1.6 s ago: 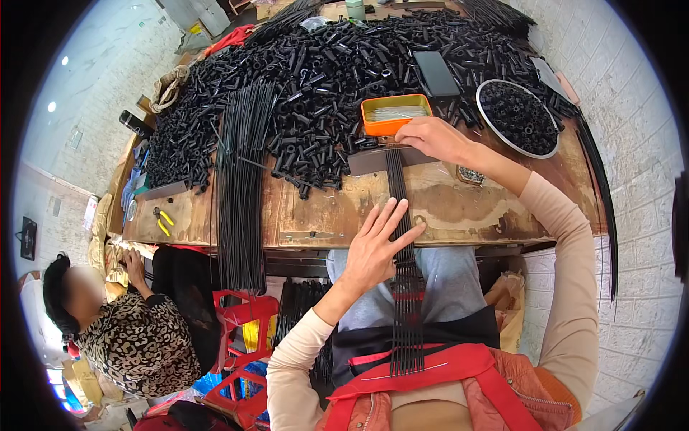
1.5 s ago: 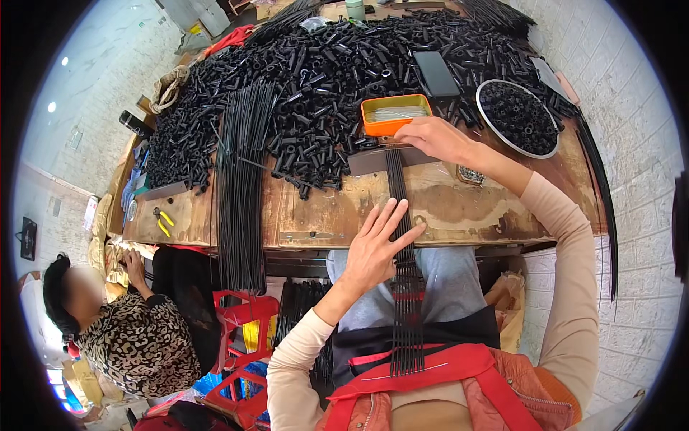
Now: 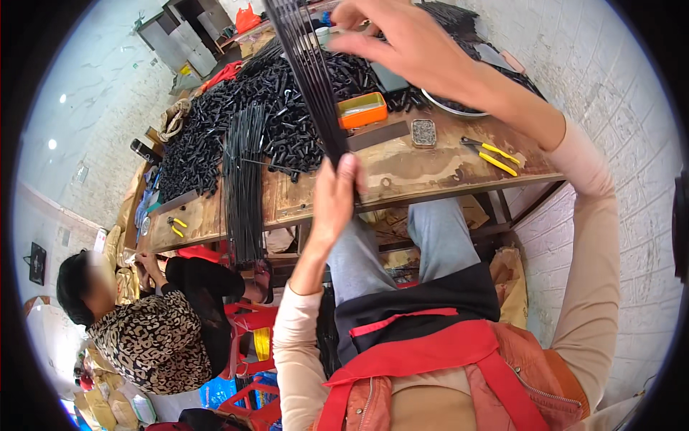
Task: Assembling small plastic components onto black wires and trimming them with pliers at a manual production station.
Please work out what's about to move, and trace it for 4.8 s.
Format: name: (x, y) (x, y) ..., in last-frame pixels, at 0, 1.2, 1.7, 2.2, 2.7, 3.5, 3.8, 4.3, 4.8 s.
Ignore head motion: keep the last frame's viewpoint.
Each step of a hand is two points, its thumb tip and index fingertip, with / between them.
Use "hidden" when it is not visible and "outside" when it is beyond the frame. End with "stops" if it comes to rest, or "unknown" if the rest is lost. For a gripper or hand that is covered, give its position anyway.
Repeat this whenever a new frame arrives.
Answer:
bundle of black rods: (321, 108) (399, 223) (394, 210) (394, 206) (393, 207) (388, 211) (389, 213) (380, 217) (393, 252)
long black plastic sleeve: hidden hidden hidden hidden hidden (349, 187) (336, 173) (334, 151) (304, 220)
short black plastic cap: hidden hidden hidden (292, 111) (317, 131) (319, 149) (319, 158) (345, 135) (311, 198)
left hand: (358, 159)/(366, 174) (404, 282)/(404, 271) (333, 117)/(329, 110) (300, 111)/(291, 111) (323, 132)/(316, 131) (345, 184)/(350, 173) (329, 159)/(328, 152) (350, 151)/(348, 149) (321, 196)/(323, 200)
right hand: (344, 66)/(338, 45) (398, 230)/(394, 237) (385, 214)/(383, 210) (385, 211)/(385, 208) (383, 212)/(382, 209) (378, 207)/(378, 206) (378, 207)/(377, 205) (380, 205)/(372, 210) (380, 243)/(377, 240)

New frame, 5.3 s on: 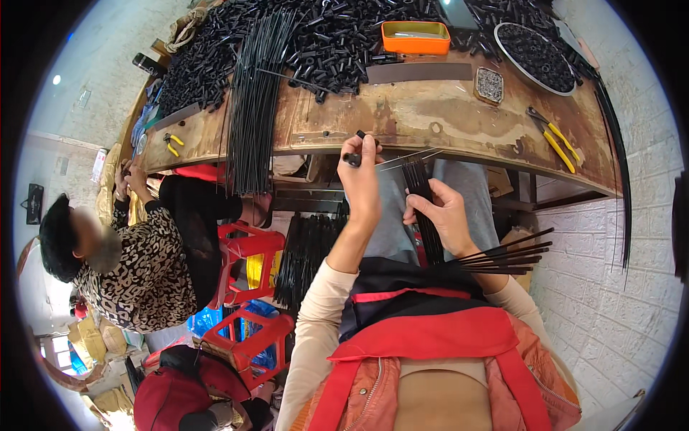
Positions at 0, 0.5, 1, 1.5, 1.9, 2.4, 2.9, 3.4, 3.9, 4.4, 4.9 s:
long black plastic sleeve: (352, 159) (358, 166) (360, 164) (358, 165) (361, 165) (361, 164) (357, 170) (367, 179) (366, 178) (364, 176) (370, 174)
short black plastic cap: (363, 136) (385, 146) (393, 148) (392, 148) (395, 150) stops
left hand: (365, 139)/(368, 140) (382, 152)/(388, 147) (388, 152)/(390, 138) (388, 155)/(389, 146) (392, 158)/(394, 150) (389, 158)/(392, 150) (386, 164)/(389, 155) (398, 175)/(390, 156) (396, 173)/(393, 156) (393, 170)/(394, 154) (394, 171)/(400, 162)

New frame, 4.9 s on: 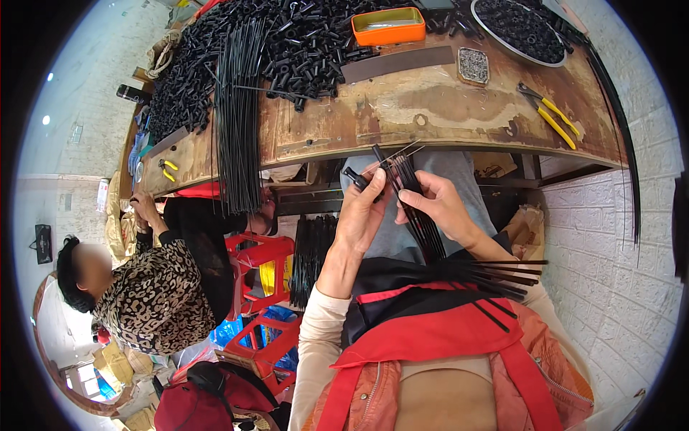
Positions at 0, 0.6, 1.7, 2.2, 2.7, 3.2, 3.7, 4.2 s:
long black plastic sleeve: (356, 179) (358, 182) (358, 147) (368, 142) (371, 148) (372, 150) (374, 150) (376, 142)
thin silver wire: (398, 153) (398, 157) (387, 163) (394, 158) (394, 162) (394, 163) (399, 162) (400, 153)
left hand: (379, 173)/(387, 162) (378, 176)/(391, 166) (367, 150)/(378, 139) (370, 151)/(367, 137) (375, 159)/(374, 141) (379, 182)/(361, 163) (381, 178)/(365, 165) (385, 174)/(377, 150)
right hand: (403, 193)/(400, 194) (404, 186)/(396, 186) (400, 188)/(388, 184) (401, 186)/(386, 178) stops

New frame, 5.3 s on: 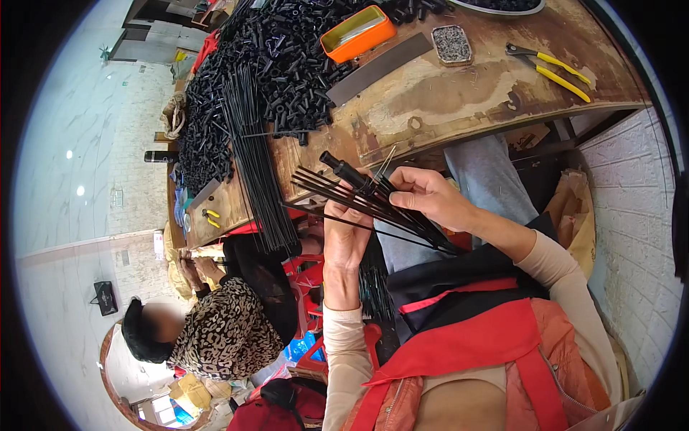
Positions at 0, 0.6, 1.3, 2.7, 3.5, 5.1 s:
long black plastic sleeve: (344, 171) (348, 168) (349, 179) (357, 158) (361, 156) (367, 176)
thin silver wire: (382, 167) (381, 163) (377, 173) (392, 169) (394, 165) (398, 183)
left hand: (366, 201)/(361, 171) (366, 196)/(365, 169) (364, 204)/(361, 178) (389, 196)/(377, 185) (400, 183)/(394, 171) (410, 196)/(414, 187)
right hand: (393, 200)/(388, 197) (392, 195)/(389, 193) (394, 202)/(390, 202) (398, 203)/(395, 192) (402, 193)/(399, 184) (410, 206)/(383, 206)

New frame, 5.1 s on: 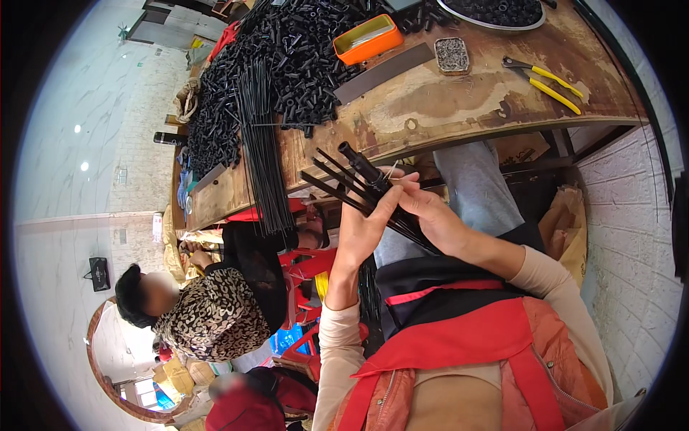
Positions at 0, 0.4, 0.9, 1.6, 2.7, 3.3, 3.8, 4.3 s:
bundle of black rods: (379, 207) (379, 202) (385, 195) (403, 181) (389, 199) (398, 198) stops
long black plastic sleeve: (362, 165) (367, 163) (359, 167) (408, 156) (391, 166) (406, 162) stops
yellow-handled pliers: (544, 83) (544, 83) (544, 83) (551, 131) (465, 182) (476, 184) (479, 186) (481, 186)
thin silver wire: (390, 173) (396, 169) hidden hidden (417, 179) (428, 180) hidden hidden
left hand: (399, 185)/(404, 178) (398, 184)/(405, 177) (402, 186)/(419, 182) (436, 187)/(433, 165) (418, 197)/(424, 164) (432, 198)/(436, 166) (438, 198)/(441, 166) (430, 195)/(441, 166)
right hand: (399, 195)/(376, 195) (404, 192)/(384, 191) (458, 179)/(448, 164) (536, 122)/(531, 132) (480, 184)/(443, 153) (490, 187)/(459, 156) (494, 199)/(491, 164) (501, 207)/(486, 166)

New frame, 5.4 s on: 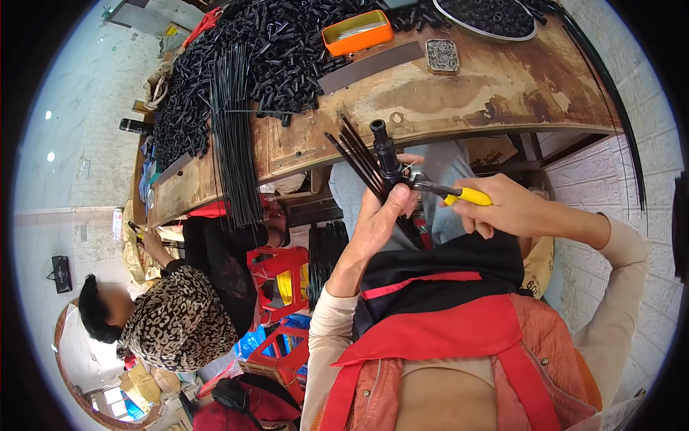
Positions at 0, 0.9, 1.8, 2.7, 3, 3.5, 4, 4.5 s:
yellow-handled pliers: (456, 194) (458, 210) (465, 191) (453, 165) (458, 169) (461, 173) (460, 189) (462, 205)
left hand: (406, 186)/(419, 168) (403, 192)/(415, 196) (410, 187)/(412, 203) (400, 180)/(405, 188) (408, 187)/(411, 190) (413, 191)/(411, 196) (412, 189)/(412, 195) (417, 193)/(419, 162)
right hand: (455, 211)/(461, 215) (450, 217)/(460, 228) (458, 204)/(480, 210) (468, 174)/(435, 140) (475, 181)/(442, 142) (478, 190)/(457, 150) (470, 224)/(467, 179) (474, 244)/(460, 207)

